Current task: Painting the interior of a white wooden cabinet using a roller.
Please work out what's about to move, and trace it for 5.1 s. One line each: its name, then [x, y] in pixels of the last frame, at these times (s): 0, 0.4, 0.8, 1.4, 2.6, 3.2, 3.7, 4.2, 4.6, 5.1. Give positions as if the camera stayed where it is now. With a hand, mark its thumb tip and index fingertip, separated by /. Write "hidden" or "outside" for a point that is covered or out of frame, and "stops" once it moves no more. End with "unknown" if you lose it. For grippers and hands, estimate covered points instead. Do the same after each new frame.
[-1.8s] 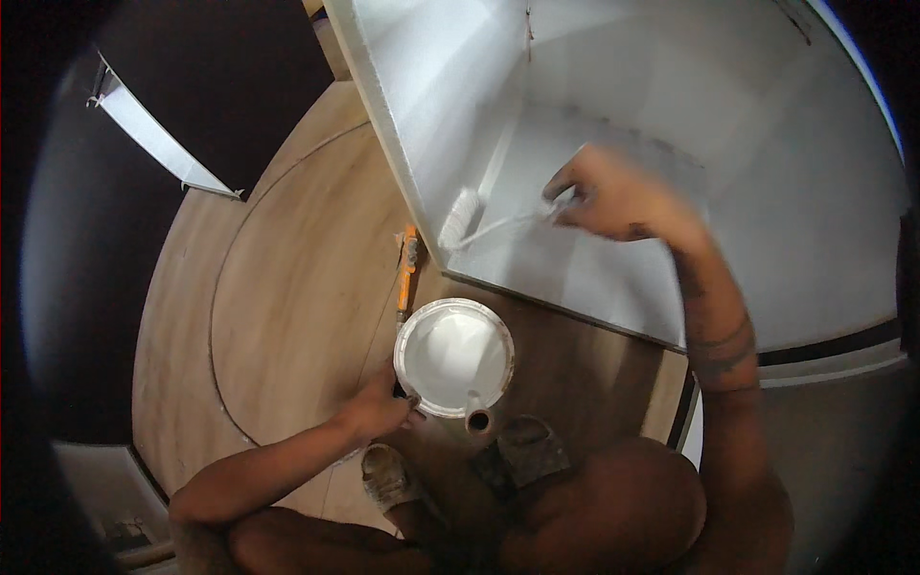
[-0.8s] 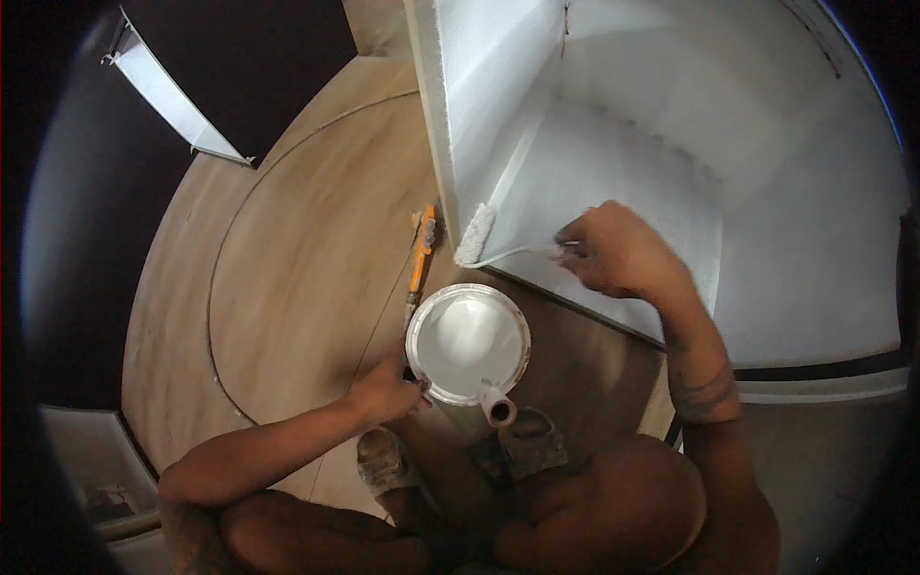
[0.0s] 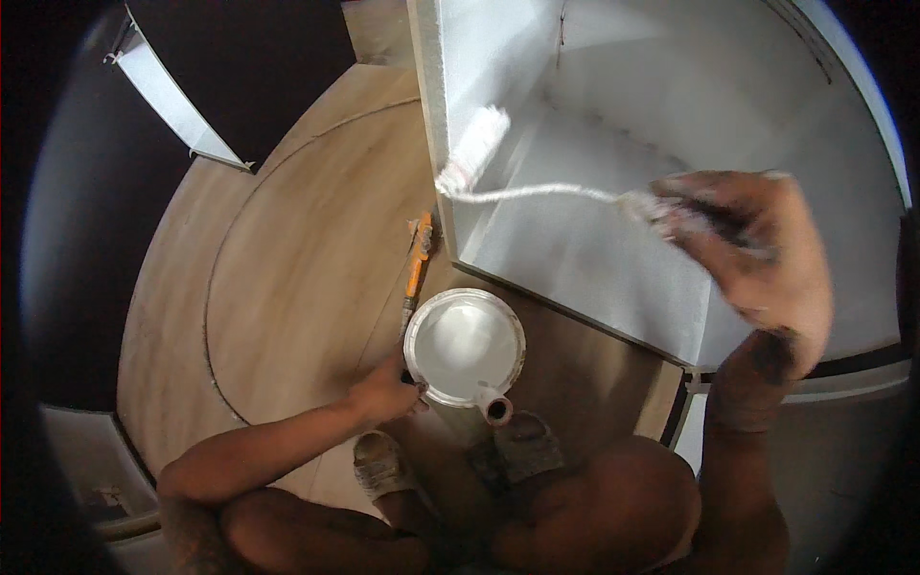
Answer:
small white paint roller: [539, 190] [522, 219] [523, 279] [544, 267] [524, 109] [490, 167] [513, 259] [514, 188] [548, 88] [561, 93]
left hand: [424, 386]/[419, 347] [423, 389]/[423, 343] [425, 388]/[423, 344] [401, 388]/[409, 344] [414, 388]/[417, 353] [416, 387]/[416, 347] [412, 391]/[419, 349] [415, 396]/[418, 351] [414, 387]/[418, 346] [414, 384]/[417, 341]
right hand: [685, 221]/[698, 190] [597, 231]/[600, 208] [574, 298]/[584, 291] [590, 298]/[592, 288] [560, 201]/[577, 169] [550, 249]/[564, 214] [561, 333]/[568, 303] [539, 265]/[547, 241] [562, 173]/[569, 150] [557, 150]/[554, 161]

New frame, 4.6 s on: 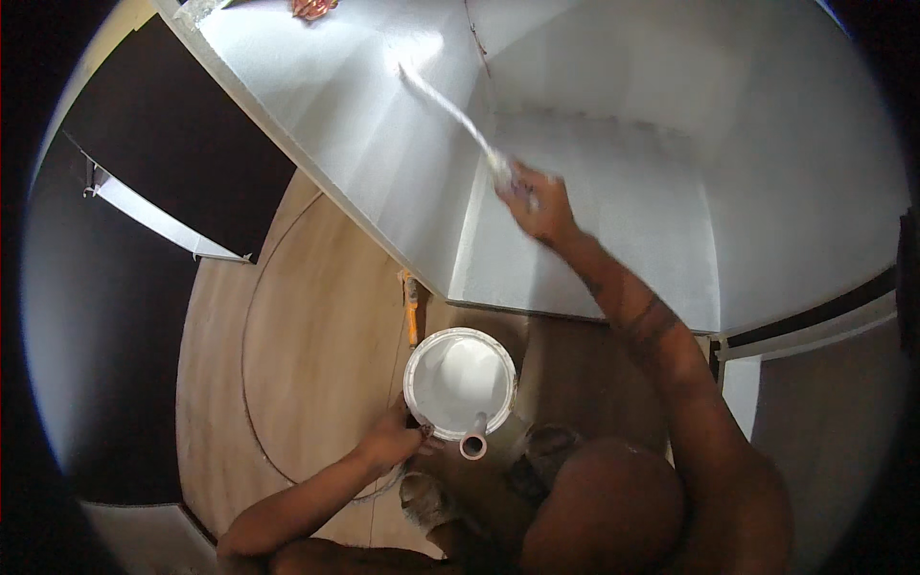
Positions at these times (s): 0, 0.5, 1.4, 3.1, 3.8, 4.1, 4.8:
small white paint roller: [457, 114] [473, 113] [545, 267] [504, 259] [528, 291] [558, 276] [504, 289]
can of white paint with a brush in it: [460, 384] [461, 387] [463, 387] [458, 408] [464, 404] stops
left hand: [428, 430]/[425, 391] [428, 427]/[422, 387] [438, 424]/[441, 408] [432, 433]/[429, 418] [434, 430]/[437, 419] [433, 427]/[434, 410] [436, 425]/[434, 406]
right hand: [500, 191]/[500, 165] [490, 169]/[492, 180] [558, 341]/[545, 351] [511, 306]/[510, 319] [561, 334]/[555, 343] [617, 309]/[608, 284] [571, 294]/[550, 276]

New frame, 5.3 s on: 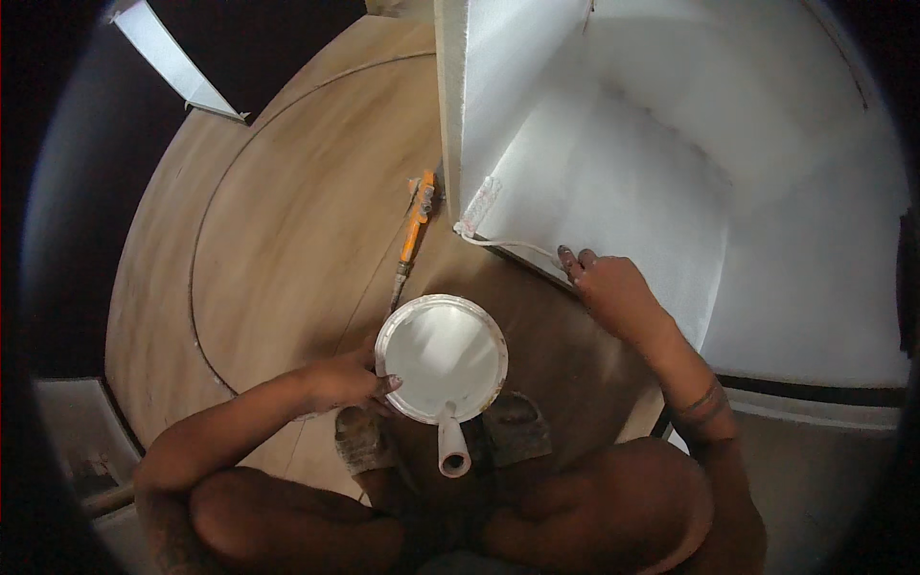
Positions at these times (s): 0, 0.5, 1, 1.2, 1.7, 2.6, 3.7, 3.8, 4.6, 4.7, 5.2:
small white paint roller: [515, 243] [536, 264] [587, 342] [523, 369] [459, 335] [467, 338] [458, 344] [465, 344] [549, 360] [599, 323] [750, 56]
can of white paint with a brush in it: [441, 359] [445, 355] [453, 358] [460, 354] [461, 349] [452, 341] [457, 350] [457, 349] [446, 352] [446, 354] [434, 357]
left hand: [403, 382]/[394, 339] [405, 382]/[403, 347] [406, 385]/[406, 350] [417, 389]/[426, 349] [421, 392]/[423, 355] [405, 379]/[412, 336] [382, 372]/[409, 348] [377, 367]/[404, 345] [377, 390]/[390, 341] [381, 408]/[396, 341] [396, 410]/[387, 335]
right hand: [591, 283]/[571, 254] [614, 299]/[594, 269] [701, 424]/[690, 376] [636, 429]/[631, 398] [516, 366]/[509, 338] [508, 371]/[503, 344] [532, 397]/[533, 366] [539, 398]/[540, 366] [642, 425]/[629, 416] [669, 398]/[657, 385] [733, 72]/[729, 73]

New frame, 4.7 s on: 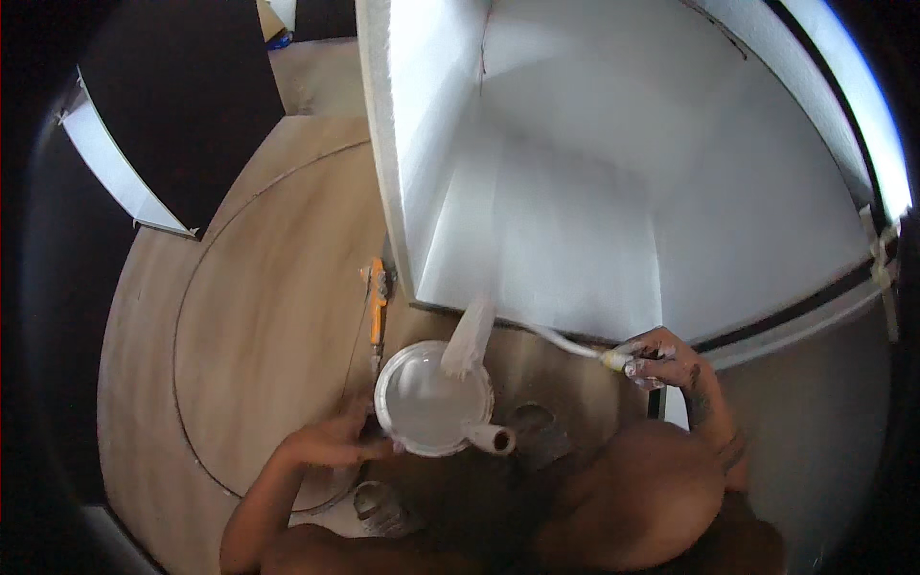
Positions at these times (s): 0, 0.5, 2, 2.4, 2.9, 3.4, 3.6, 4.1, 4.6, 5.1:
small white paint roller: [546, 333] [610, 77] [528, 5] [541, 12] [502, 130] [518, 88] [493, 137] [591, 24] [579, 84] [601, 112]
can of white paint with a brush in it: [434, 398] [423, 408] [424, 413] [427, 410] [422, 412] [426, 409] [421, 413] stops
right hand: [625, 366]/[612, 362] [598, 97]/[595, 98] [509, 25]/[516, 19] [518, 27]/[525, 22] [493, 164]/[501, 159] [502, 122]/[513, 118] [485, 164]/[492, 163] [575, 37]/[575, 38] [572, 97]/[578, 96] [593, 129]/[598, 127]

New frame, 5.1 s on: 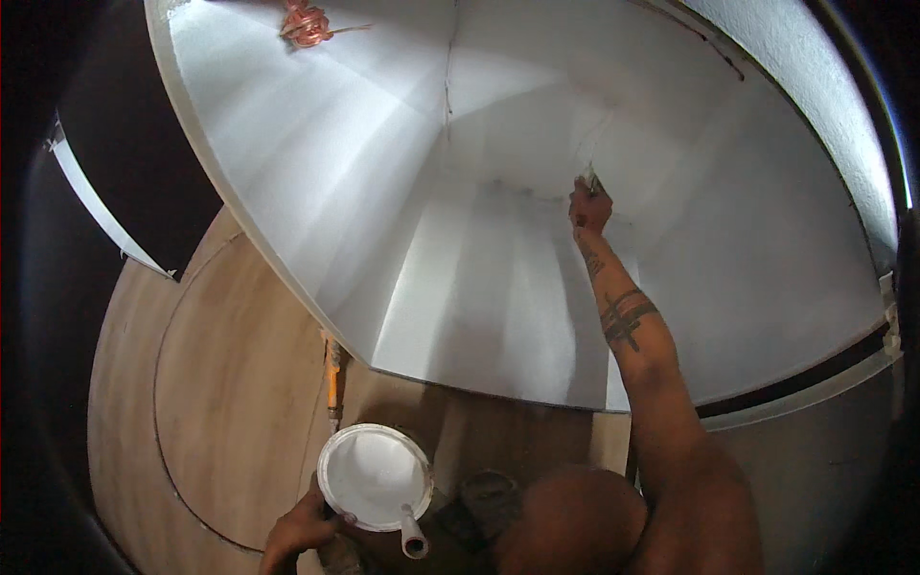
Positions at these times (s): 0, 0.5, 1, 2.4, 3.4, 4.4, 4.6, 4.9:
small white paint roller: [584, 151] [633, 163] [663, 105] [674, 140] [657, 200] [710, 105] [674, 179] [646, 217]
right hand: [575, 172]/[581, 168] [620, 175]/[626, 170] [649, 122]/[652, 119] [668, 148]/[664, 150] [653, 218]/[670, 209] [691, 138]/[710, 131] [653, 198]/[673, 190] [636, 228]/[655, 217]

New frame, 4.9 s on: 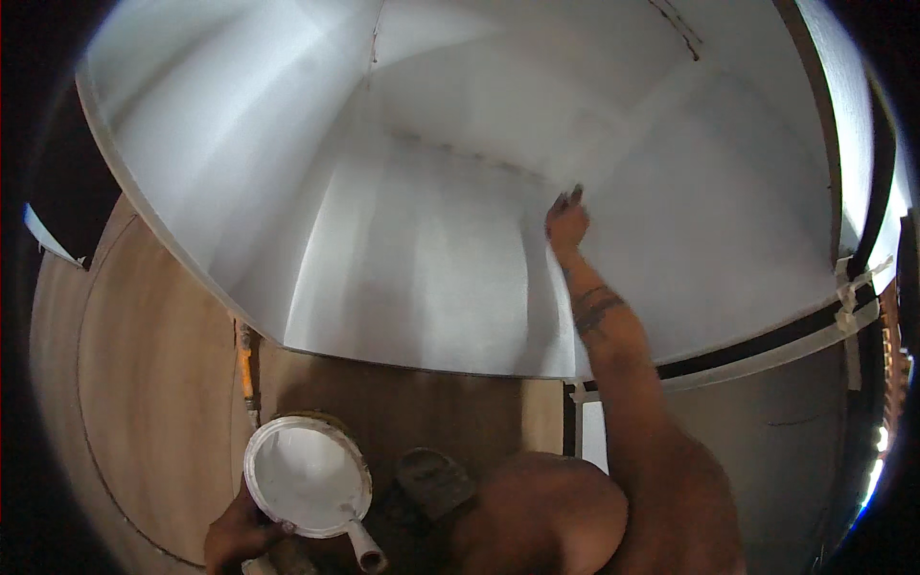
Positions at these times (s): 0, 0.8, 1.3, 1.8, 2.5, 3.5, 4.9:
small white paint roller: [572, 181] [570, 185] [644, 90] [607, 125] [561, 215] [309, 455] [302, 450]
right hand: [562, 192]/[582, 182] [558, 206]/[575, 197] [616, 111]/[638, 107] [589, 147]/[608, 138] [549, 277]/[539, 258] [373, 468]/[338, 444] [376, 477]/[361, 459]

